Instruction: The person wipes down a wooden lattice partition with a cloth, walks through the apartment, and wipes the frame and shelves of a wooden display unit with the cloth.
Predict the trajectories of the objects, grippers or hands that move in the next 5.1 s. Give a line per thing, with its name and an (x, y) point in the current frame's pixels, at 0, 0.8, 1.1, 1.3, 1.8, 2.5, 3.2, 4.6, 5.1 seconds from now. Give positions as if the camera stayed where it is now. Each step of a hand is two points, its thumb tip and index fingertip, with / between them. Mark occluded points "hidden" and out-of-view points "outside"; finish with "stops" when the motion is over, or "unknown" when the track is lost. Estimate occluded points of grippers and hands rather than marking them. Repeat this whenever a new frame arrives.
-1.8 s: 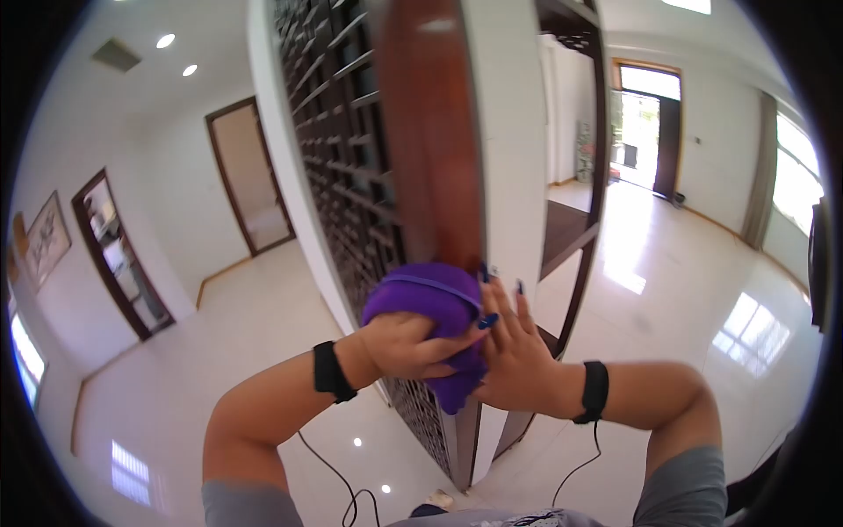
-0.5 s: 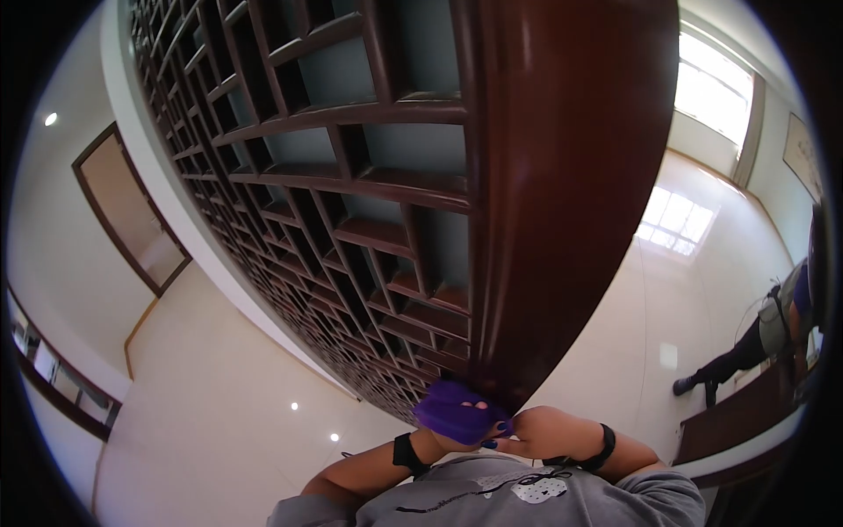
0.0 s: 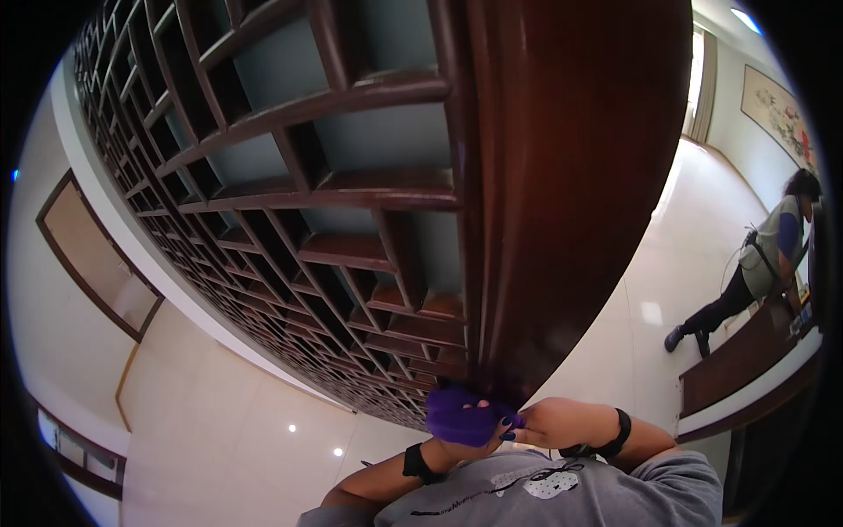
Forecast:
purple cloth: (466, 412) (519, 409) (517, 409) (519, 407) (517, 400) (504, 402) (472, 397) (485, 409) (386, 384)
left hand: (503, 430)/(511, 414) (545, 384)/(587, 378) (542, 388)/(579, 382) (536, 403)/(559, 394) (548, 410)/(533, 386) (546, 420)/(550, 398) (515, 408)/(497, 374) (531, 420)/(532, 392) (451, 396)/(387, 353)
right hand: (508, 439)/(522, 431) (571, 390)/(565, 391) (569, 373)/(560, 384) (576, 376)/(561, 383) (561, 399)/(541, 390) (552, 390)/(540, 397) (574, 373)/(544, 387) (544, 416)/(524, 426) (538, 424)/(521, 421)

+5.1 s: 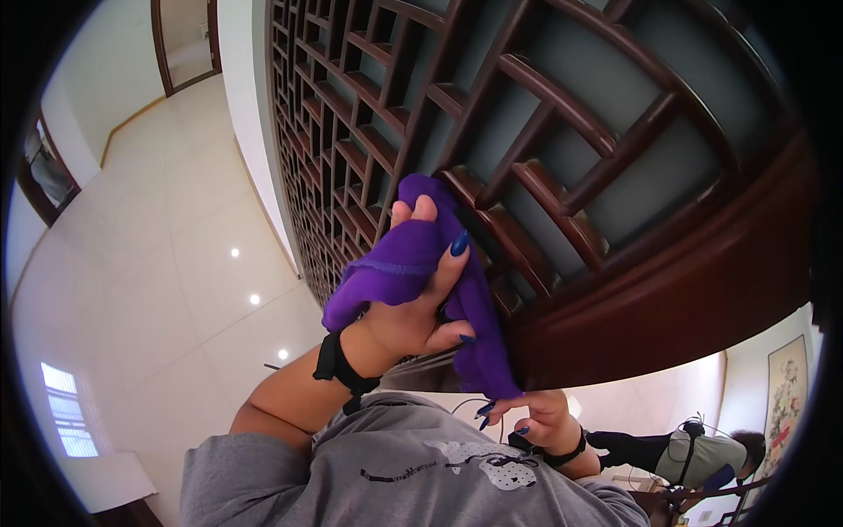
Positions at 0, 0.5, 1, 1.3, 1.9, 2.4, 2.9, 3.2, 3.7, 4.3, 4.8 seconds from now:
purple cloth: (428, 270) (468, 375) (444, 304) (459, 348) (421, 320) (421, 352) (495, 366) (525, 378) (564, 384) (555, 362) (452, 286)
left hand: (477, 336)/(464, 239) (492, 434)/(522, 408) (480, 341)/(479, 286) (484, 381)/(501, 354) (436, 329)/(408, 278) (432, 352)/(452, 331) (484, 380)/(505, 328) (525, 388)/(557, 364) (555, 402)/(578, 353) (556, 394)/(575, 335) (464, 339)/(471, 242)
right hand: (510, 425)/(492, 409) (519, 436)/(497, 413) (527, 439)/(504, 413) (519, 439)/(506, 426) (504, 435)/(478, 409) (504, 447)/(480, 424) (704, 508)/(718, 524) unknown

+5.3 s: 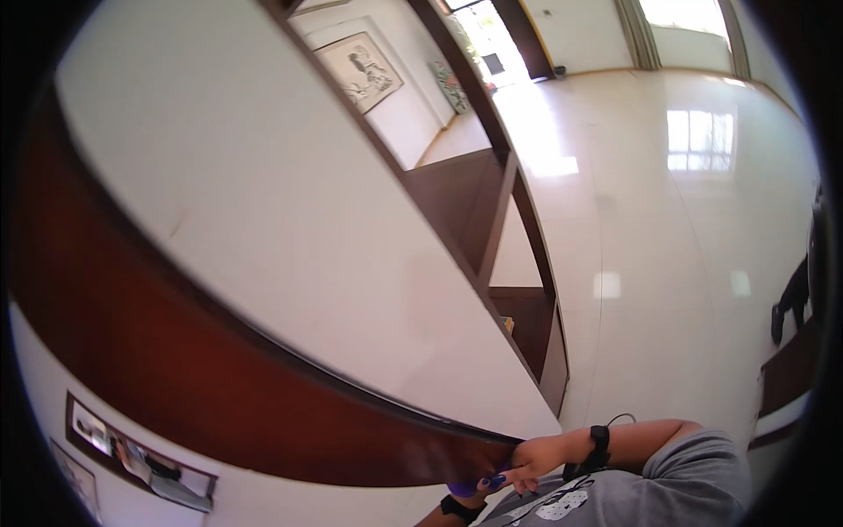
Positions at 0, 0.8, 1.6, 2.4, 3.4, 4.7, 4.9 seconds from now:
purple cloth: (472, 485) (524, 475) (657, 345) (575, 246) (530, 256) (555, 290) (573, 300)
left hand: (506, 477)/(484, 465) (542, 493)/(545, 481) (656, 362)/(664, 332) (580, 266)/(565, 255) (547, 253)/(519, 262) (578, 294)/(568, 310) (595, 311)/(583, 322)
right hand: (500, 479)/(524, 491) (535, 457)/(539, 469) (685, 334)/(686, 355) (585, 224)/(584, 234) (530, 242)/(541, 247) (553, 255)/(568, 268) (574, 272)/(579, 284)

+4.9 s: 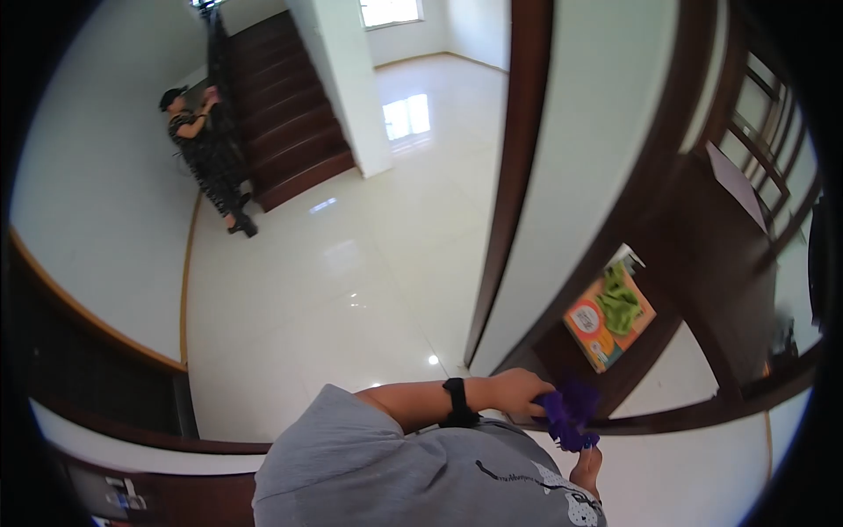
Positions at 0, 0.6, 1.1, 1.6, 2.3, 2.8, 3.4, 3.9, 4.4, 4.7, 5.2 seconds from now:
purple cloth: (570, 414) (465, 360) (479, 374) (406, 334) (448, 224) (476, 220) (497, 206) (467, 202) (510, 190) (527, 197) (562, 151)
left hand: (543, 414)/(546, 399) (487, 396)/(511, 349) (478, 399)/(490, 360) (394, 341)/(410, 319) (440, 226)/(459, 189) (474, 230)/(502, 192) (485, 220)/(524, 196) (452, 198)/(484, 200) (506, 170)/(535, 178) (524, 178)/(549, 179) (549, 142)/(576, 141)
right hand: (587, 442)/(574, 442) (509, 400)/(506, 392) (470, 392)/(465, 375) (405, 343)/(404, 338) (449, 263)/(448, 265) (451, 255)/(454, 241) (445, 233)/(465, 227) (441, 201)/(456, 205) (486, 203)/(494, 203) (511, 208)/(519, 214) (563, 156)/(569, 164)

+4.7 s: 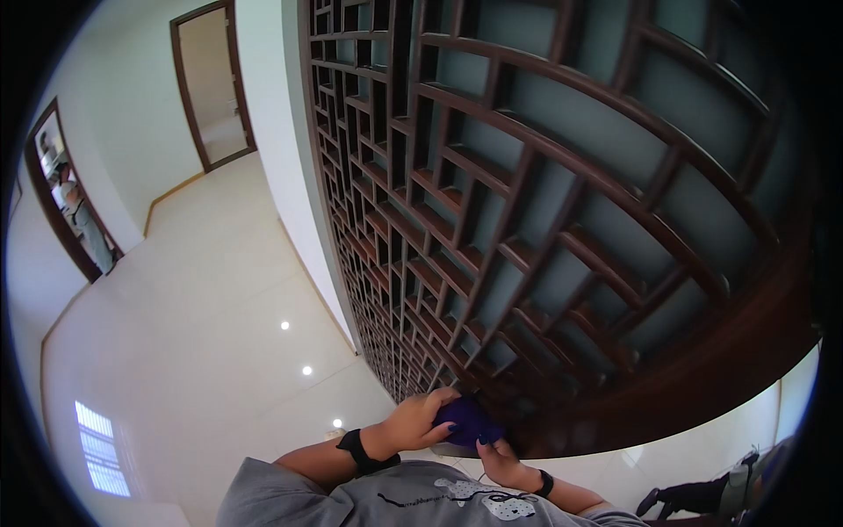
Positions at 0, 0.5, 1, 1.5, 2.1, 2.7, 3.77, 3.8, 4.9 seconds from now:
purple cloth: (468, 423) (348, 347) (234, 286) (187, 223) (165, 191) (191, 148) (209, 113) (210, 112) (266, 81)
left hand: (456, 427)/(455, 392) (327, 363)/(337, 317) (235, 295)/(232, 261) (194, 227)/(189, 214) (168, 194)/(168, 186) (190, 152)/(193, 148) (210, 115)/(212, 115) (211, 114)/(213, 114) (263, 82)/(266, 82)
right hand: (475, 441)/(465, 431) (361, 350)/(361, 341) (234, 292)/(236, 295) (185, 217)/(188, 226) (164, 187)/(166, 193) (192, 143)/(192, 149) (209, 108)/(209, 113) (209, 107)/(210, 112) (268, 78)/(267, 81)

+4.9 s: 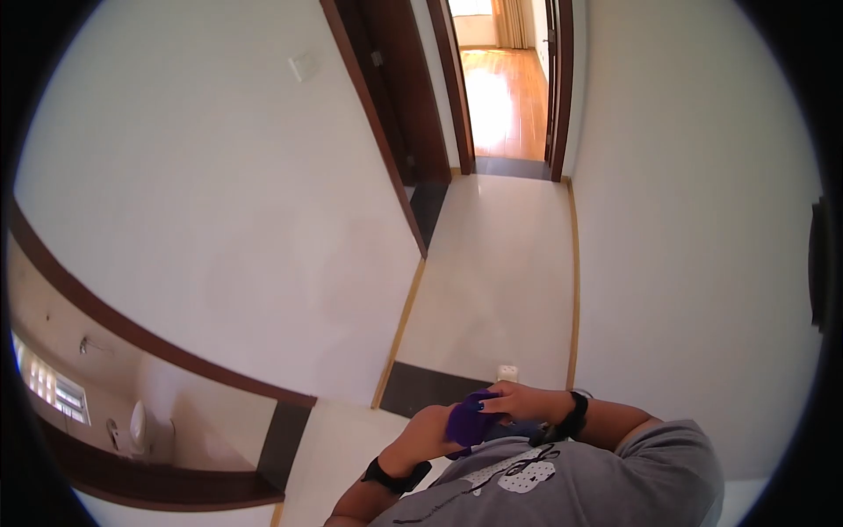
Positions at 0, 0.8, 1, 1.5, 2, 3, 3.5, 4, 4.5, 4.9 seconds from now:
purple cloth: (472, 420) (467, 165) (457, 125) (494, 86) (502, 68) (528, 44) (537, 45) (537, 44) (538, 55) (528, 67)
left hand: (471, 443)/(470, 422) (462, 170)/(468, 163) (455, 133)/(461, 127) (489, 91)/(494, 88) (498, 71)/(503, 68) (524, 47)/(528, 46) (534, 47)/(540, 47) (536, 46)/(540, 46) (536, 57)/(537, 59) (529, 70)/(529, 73)
right hand: (477, 406)/(481, 421) (473, 157)/(473, 169) (461, 115)/(461, 125) (498, 79)/(496, 86) (505, 63)/(504, 68) (529, 39)/(528, 43) (538, 41)/(537, 44) (536, 40)/(536, 44) (535, 51)/(535, 55) (524, 62)/(526, 64)

